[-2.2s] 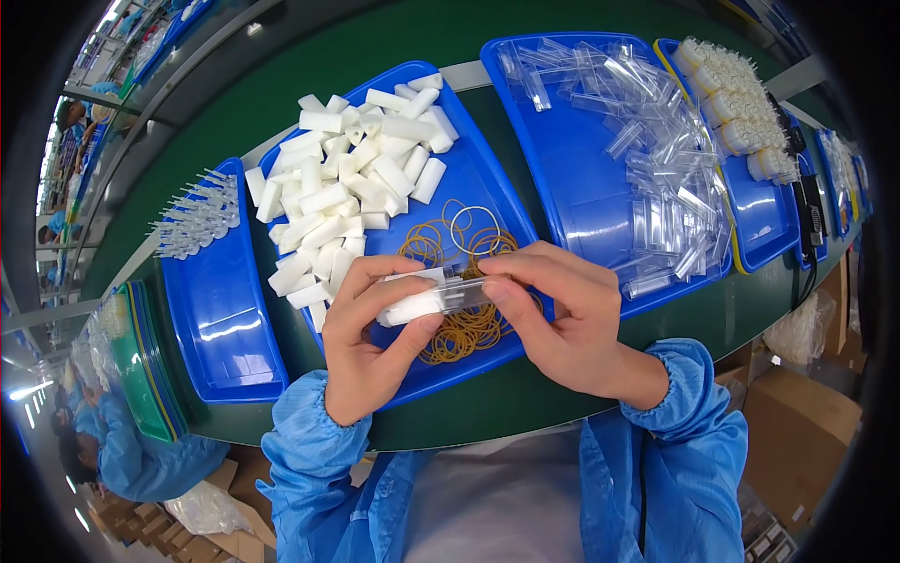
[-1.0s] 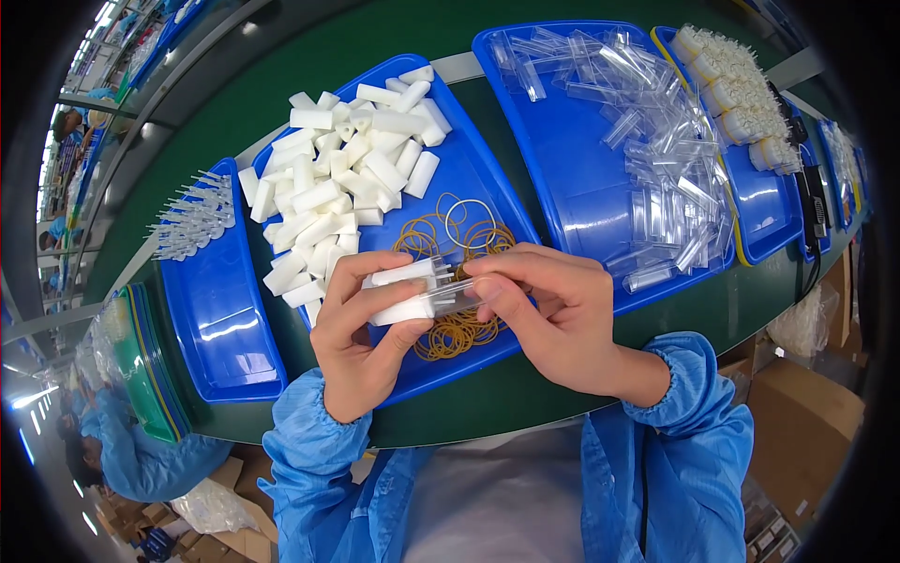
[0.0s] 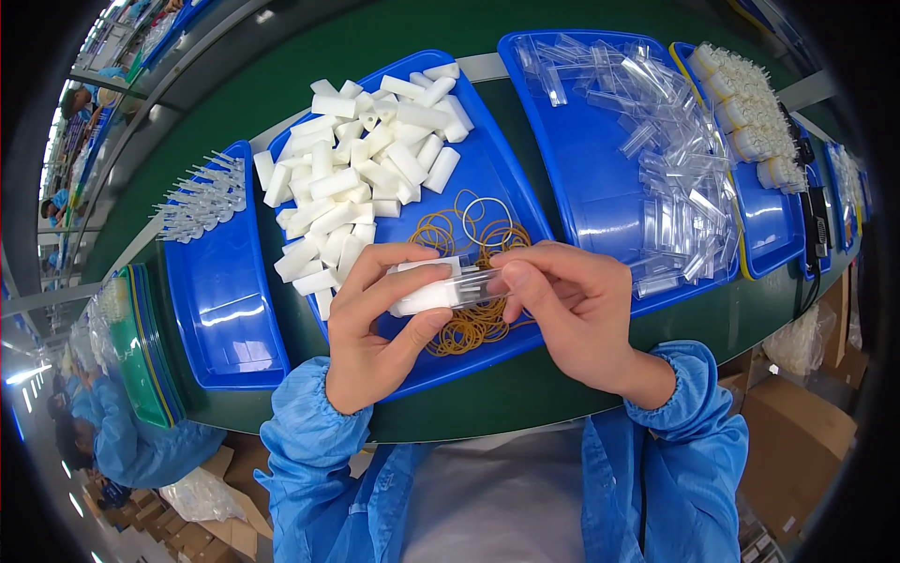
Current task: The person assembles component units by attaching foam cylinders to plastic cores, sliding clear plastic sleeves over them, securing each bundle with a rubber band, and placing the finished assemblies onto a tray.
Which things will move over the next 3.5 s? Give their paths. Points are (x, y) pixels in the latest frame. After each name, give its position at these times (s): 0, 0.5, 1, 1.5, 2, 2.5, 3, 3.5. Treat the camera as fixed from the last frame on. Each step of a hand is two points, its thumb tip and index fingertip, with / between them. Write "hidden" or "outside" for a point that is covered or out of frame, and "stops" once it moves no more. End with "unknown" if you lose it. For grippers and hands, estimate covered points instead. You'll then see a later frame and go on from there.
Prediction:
plastic core assembly with white foam: (425, 287) (426, 290) (431, 291) (432, 291) (423, 285) (430, 287) (451, 295) (423, 291)
clear plastic sleeve: (478, 287) (479, 290) (484, 289) (485, 287) (481, 278) (493, 290) (455, 308) hidden
left hand: (447, 312)/(444, 271) (442, 313)/(445, 275) (446, 311)/(455, 275) (447, 312)/(454, 275) (444, 311)/(446, 267) (371, 281)/(414, 230) (400, 291)/(446, 247) (391, 279)/(413, 249)
right hand: (508, 277)/(495, 264) (512, 276)/(489, 269) (512, 273)/(493, 265) (508, 271)/(492, 260) (497, 287)/(488, 255) (491, 315)/(481, 269) (483, 331)/(473, 289) (640, 165)/(632, 141)

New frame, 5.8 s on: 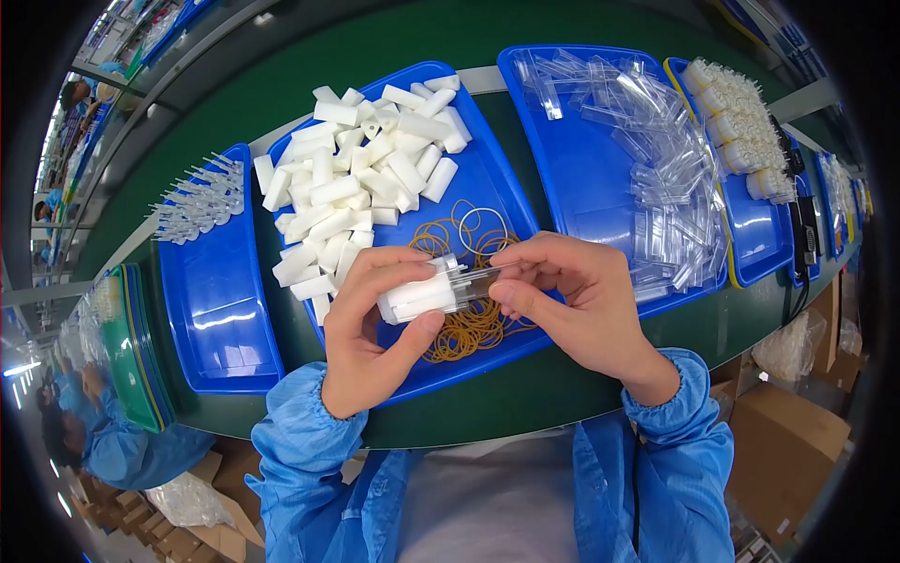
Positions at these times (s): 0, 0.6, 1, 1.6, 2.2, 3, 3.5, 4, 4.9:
plastic core assembly with white foam: (419, 291) (419, 292) (422, 296) (425, 294) (451, 305) (404, 277) (398, 276) (411, 285) (445, 319)
clear plastic sleeve: (480, 283) (483, 289) (486, 289) (479, 291) (454, 315) hidden hidden hidden hidden
yellow rubber band: hidden hidden hidden hidden hidden hidden (481, 303) (510, 292) (444, 313)
left hand: (437, 317)/(432, 271) (436, 312)/(433, 276) (439, 316)/(438, 280) (436, 316)/(437, 270) (405, 296)/(449, 266) (379, 260)/(398, 253) (383, 262)/(389, 250) (396, 276)/(395, 257) (432, 319)/(431, 283)
right hand: (502, 295)/(492, 263) (502, 304)/(497, 274) (500, 301)/(496, 269) (494, 310)/(487, 272) (485, 332)/(479, 296) (478, 337)/(475, 331) (495, 308)/(492, 296) (523, 284)/(500, 259) (452, 370)/(440, 277)

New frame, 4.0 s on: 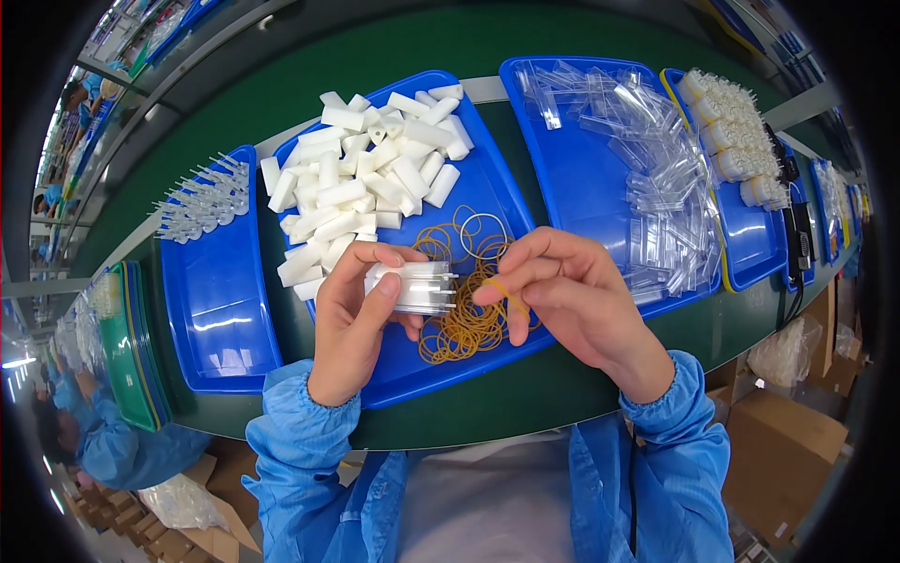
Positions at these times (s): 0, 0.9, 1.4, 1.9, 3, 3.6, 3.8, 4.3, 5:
plastic core assembly with white foam: (412, 287) (449, 320) (407, 275) (468, 313) (459, 373) (483, 351) (480, 354) (481, 357) (492, 310)
yellow rubber band: (508, 294) (444, 314) (413, 324) (481, 386) (460, 359) (454, 346) (454, 350) (466, 333) (484, 309)
left hand: (398, 278)/(396, 261) (432, 320)/(431, 286) (393, 281)/(383, 260) (440, 311)/(427, 295) (465, 397)/(427, 348) (501, 371)/(507, 269) (499, 359)/(506, 298) (492, 362)/(494, 311) (499, 343)/(485, 280)
right hand: (521, 287)/(498, 262) (451, 371)/(440, 279) (474, 375)/(445, 371) (456, 415)/(426, 418) (486, 346)/(472, 318) (478, 371)/(476, 317) (465, 373)/(472, 330) (468, 376)/(477, 332) (506, 291)/(514, 268)

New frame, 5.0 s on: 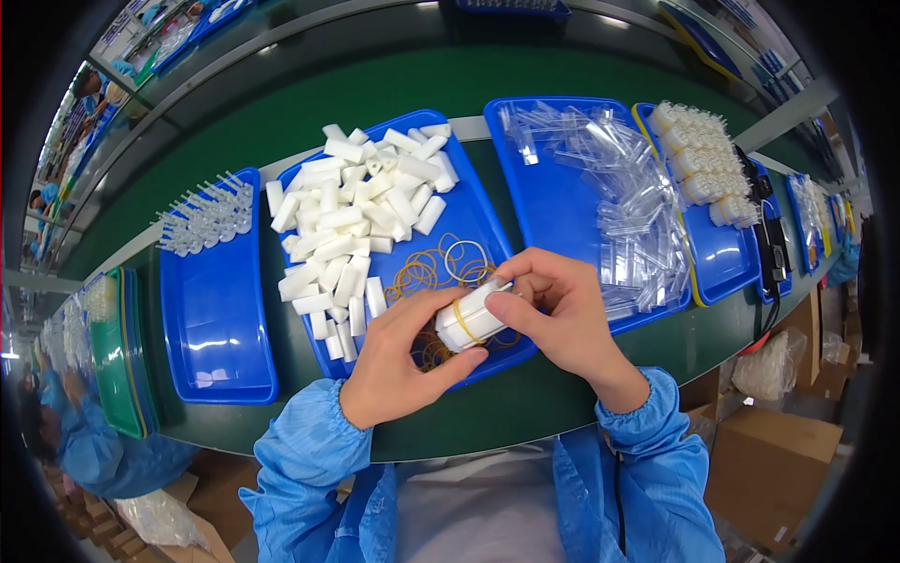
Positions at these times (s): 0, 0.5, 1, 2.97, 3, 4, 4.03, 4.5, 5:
plastic core assembly with white foam: (472, 318) (473, 320) (524, 321) (704, 227) (704, 227) hidden hidden hidden hidden
yellow rubber band: (465, 322) (448, 330) hidden hidden hidden hidden hidden hidden hidden
clear pronged plastic core: hidden hidden hidden hidden hidden hidden hidden (243, 215) (238, 233)
left hand: (480, 354)/(467, 297) (473, 350)/(467, 287) (460, 354)/(444, 267) (203, 246)/(199, 229) (194, 247)/(189, 231) (258, 225)/(240, 211) (259, 222)/(242, 207) (256, 228)/(240, 226) (257, 251)/(232, 242)
right hand: (486, 305)/(493, 286) (466, 329)/(476, 295) (492, 336)/(502, 289) (387, 319)/(393, 299) (387, 312)/(395, 295) (400, 301)/(398, 274) (401, 299)/(398, 268) (400, 278)/(398, 266) (379, 275)/(379, 258)

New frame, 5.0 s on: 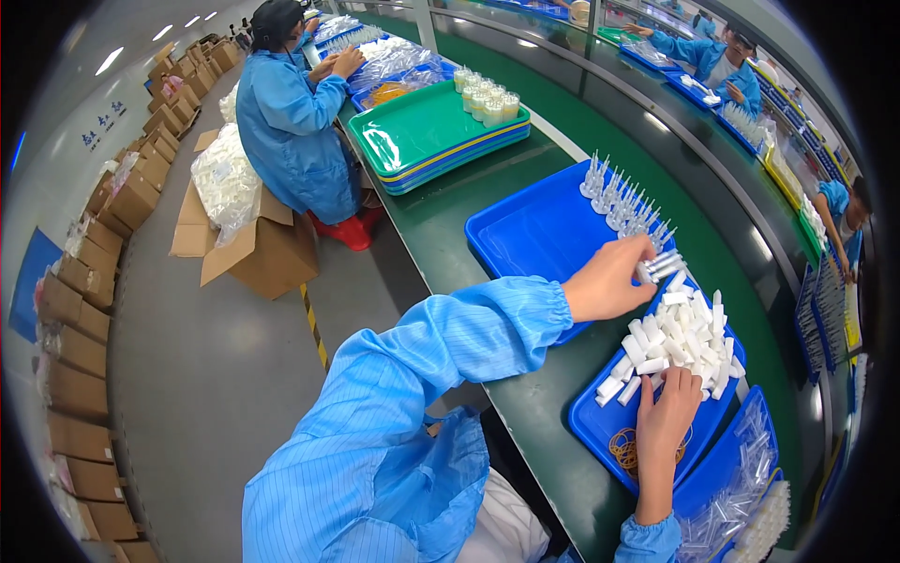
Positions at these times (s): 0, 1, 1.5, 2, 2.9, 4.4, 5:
clear pronged plastic core: (660, 267) hidden hidden hidden (721, 389) (680, 423) (677, 431)
white foam cylinder: hidden (689, 391) (688, 409) (692, 414) (713, 407) (694, 451) (679, 444)
left hand: (653, 288)/(649, 262) (702, 338)/(707, 311) (699, 373)/(712, 349) (707, 361)/(723, 344) (701, 415)/(726, 375) (668, 424)/(687, 405) (662, 438)/(683, 419)
right hand: (651, 382)/(666, 378) (689, 401)/(695, 389) (695, 418)/(695, 406) (694, 418)/(697, 407) (710, 414)/(713, 406) (695, 458)/(700, 448) (681, 458)/(687, 441)

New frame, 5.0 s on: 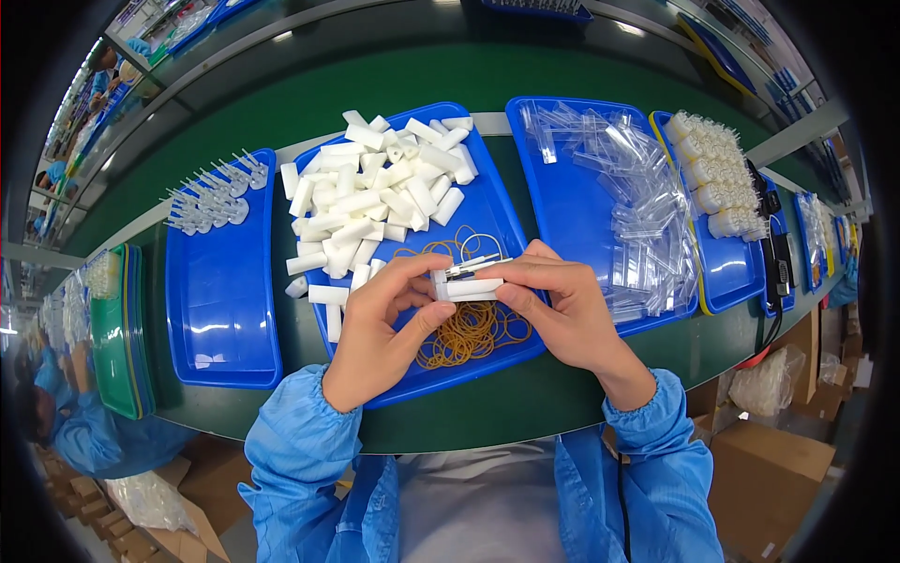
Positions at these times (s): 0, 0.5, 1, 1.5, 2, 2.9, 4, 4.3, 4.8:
clear pronged plastic core: (458, 279) (379, 233) (369, 223) (386, 234) (437, 267) (441, 272) (458, 285) (372, 223) (354, 221)
white foam cylinder: (474, 290) (389, 236) (374, 235) (398, 247) (443, 282) (453, 285) (470, 303) (391, 240) (362, 237)
white foam cylinder: hidden hidden hidden (470, 299) (517, 252) (497, 261) (469, 288) (377, 216) (353, 212)
left hand: (450, 309)/(448, 262) (350, 243)/(365, 213) (329, 226)/(349, 199) (359, 238)/(371, 212) (415, 285)/(410, 241) (430, 294)/(422, 251) (446, 307)/(438, 262) (361, 244)/(358, 202) (318, 216)/(341, 198)
right hand: (497, 294)/(479, 276) (490, 277)/(490, 261) (395, 338)/(385, 327) (470, 302)/(460, 294) (527, 253)/(518, 240) (520, 260)/(509, 253) (495, 290)/(493, 274) (458, 321)/(463, 298) (385, 366)/(376, 342)

